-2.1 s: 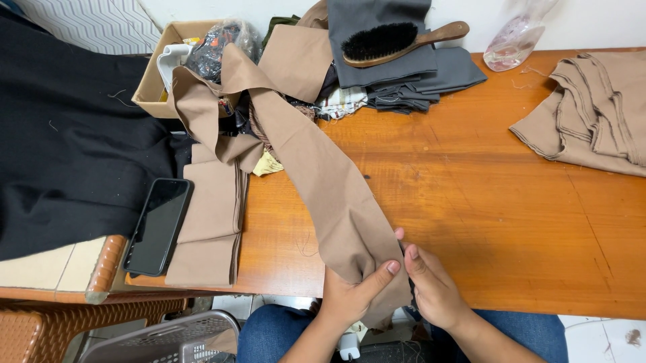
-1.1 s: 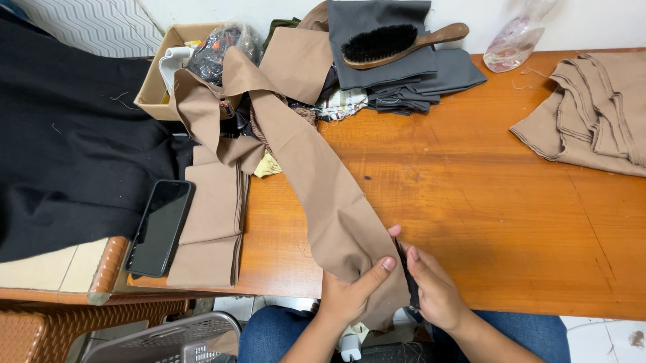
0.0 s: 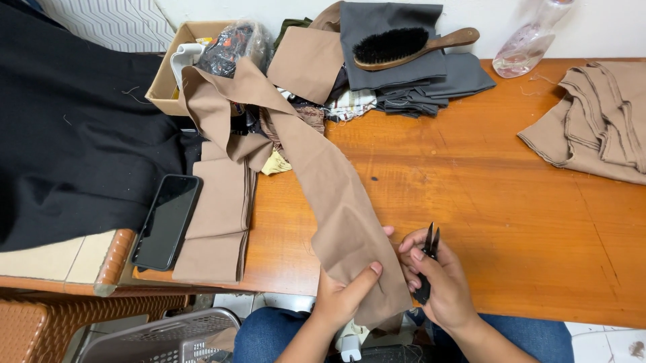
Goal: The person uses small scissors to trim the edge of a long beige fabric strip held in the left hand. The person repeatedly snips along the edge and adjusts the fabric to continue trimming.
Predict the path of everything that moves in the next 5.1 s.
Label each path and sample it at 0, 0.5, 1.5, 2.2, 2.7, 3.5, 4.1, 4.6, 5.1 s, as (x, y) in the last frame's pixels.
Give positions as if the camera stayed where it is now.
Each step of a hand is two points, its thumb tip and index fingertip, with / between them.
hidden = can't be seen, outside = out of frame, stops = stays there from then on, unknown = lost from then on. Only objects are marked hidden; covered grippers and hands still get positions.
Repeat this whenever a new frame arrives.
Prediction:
long beige fabric strip: (318, 173) (326, 175) (330, 177) (317, 182) (327, 181) (308, 192) (318, 202) (316, 214) (319, 207)
small black thread scissors: (427, 260) (429, 258) (433, 258) (439, 263) (429, 261) (425, 285) (421, 267) (423, 270) (413, 279)
left hand: (378, 263)/(382, 230) (394, 269)/(394, 233) (389, 259)/(382, 228) (387, 268)/(377, 242) (385, 273)/(388, 228) (330, 246)/(325, 222) (317, 238)/(349, 223) (356, 260)/(355, 238) (313, 241)/(331, 220)
right hand: (413, 249)/(403, 252) (405, 252)/(402, 254) (411, 248)/(411, 253) (416, 252)/(404, 253) (396, 263)/(398, 260) (408, 300)/(421, 302) (390, 267)/(401, 279) (395, 275)/(420, 284) (391, 283)/(416, 286)

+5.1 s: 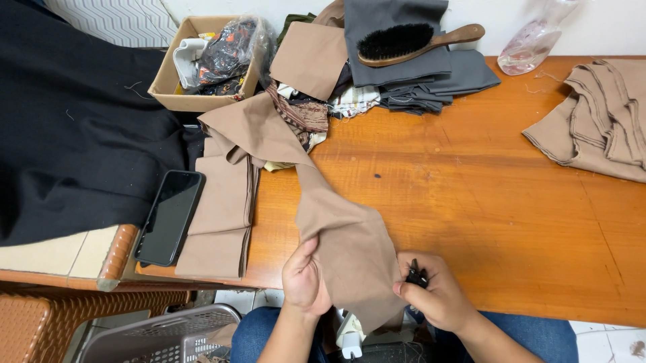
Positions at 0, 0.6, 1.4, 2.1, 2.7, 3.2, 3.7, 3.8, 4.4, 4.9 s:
long beige fabric strip: (321, 206) (318, 210) (317, 209) (327, 209) (330, 210) (330, 211) (309, 218) (309, 221) (322, 224) (323, 224)
small black thread scissors: (416, 279) (415, 293) (427, 262) (425, 267) (430, 261) (435, 256) (401, 272) (401, 270) (407, 274) (408, 274)
left hand: (314, 240)/(333, 219) (330, 231)/(332, 221) (366, 261)/(376, 240) (381, 270)/(338, 279) (379, 261)/(377, 261) (382, 261)/(379, 244) (373, 254)/(368, 225) (375, 256)/(372, 227) (393, 261)/(395, 241) (392, 262)/(395, 241)
right hand: (394, 283)/(419, 287) (398, 305)/(421, 297) (405, 258)/(392, 266) (389, 266)/(391, 276) (403, 253)/(400, 259) (411, 247)/(408, 252) (403, 257)/(393, 284) (402, 257)/(387, 279) (405, 253)/(378, 259) (405, 252)/(378, 255)

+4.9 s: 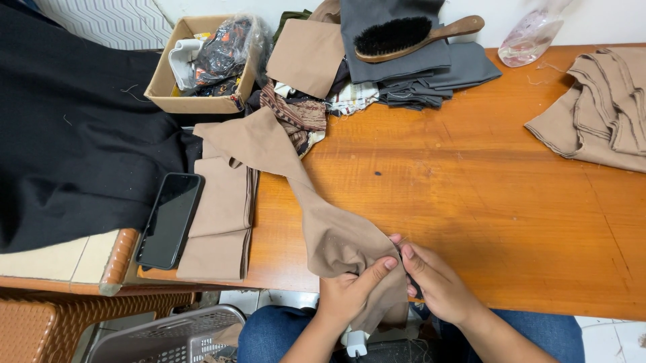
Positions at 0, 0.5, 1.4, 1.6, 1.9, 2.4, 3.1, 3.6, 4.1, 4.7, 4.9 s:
long beige fabric strip: (321, 222) (322, 221) (342, 209) (328, 211) (327, 207) (324, 223) (320, 225) (313, 226) (309, 229) stops
small black thread scissors: (409, 270) (405, 262) (423, 261) (425, 260) (426, 263) (433, 252) (430, 256) (422, 262) (423, 260) stops
left hand: (392, 258)/(395, 237) (390, 258)/(393, 250) (361, 263)/(359, 227) (374, 268)/(369, 231) (339, 246)/(346, 226) (394, 310)/(402, 263) (380, 294)/(386, 250) (352, 240)/(356, 236) (385, 263)/(382, 272) (388, 262)/(387, 263) (387, 259)/(389, 253)
right hand: (405, 248)/(379, 251) (406, 247)/(387, 263) (391, 265)/(397, 272) (394, 264)/(398, 269) (396, 267)/(405, 273) (404, 251)/(407, 251) (399, 258)/(404, 262) (395, 267)/(403, 270) (394, 265)/(397, 266) (398, 257)/(399, 267) (403, 254)/(396, 263)

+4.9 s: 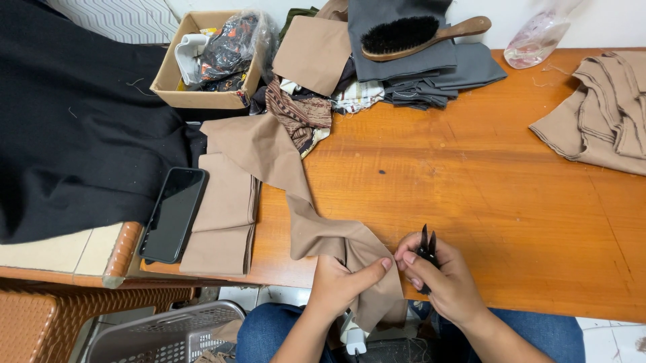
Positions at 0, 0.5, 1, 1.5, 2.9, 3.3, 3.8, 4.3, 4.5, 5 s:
long beige fabric strip: (311, 228) (312, 228) (315, 227) (300, 228) (323, 229) stops
small black thread scissors: (426, 256) (426, 255) (432, 252) (404, 268) (421, 269) stops
left hand: (391, 258)/(392, 252) (394, 264)/(395, 260) (386, 253)/(392, 233) (357, 233)/(346, 223) (395, 237)/(385, 230) stops
right hand: (406, 253)/(399, 262) (400, 254)/(399, 258) (409, 246)/(404, 249) (410, 253)/(391, 278) (416, 244)/(401, 274) (415, 245)/(400, 274) (414, 244)/(405, 275) (413, 244)/(403, 275) (413, 244)/(406, 275) (416, 243)/(413, 278)

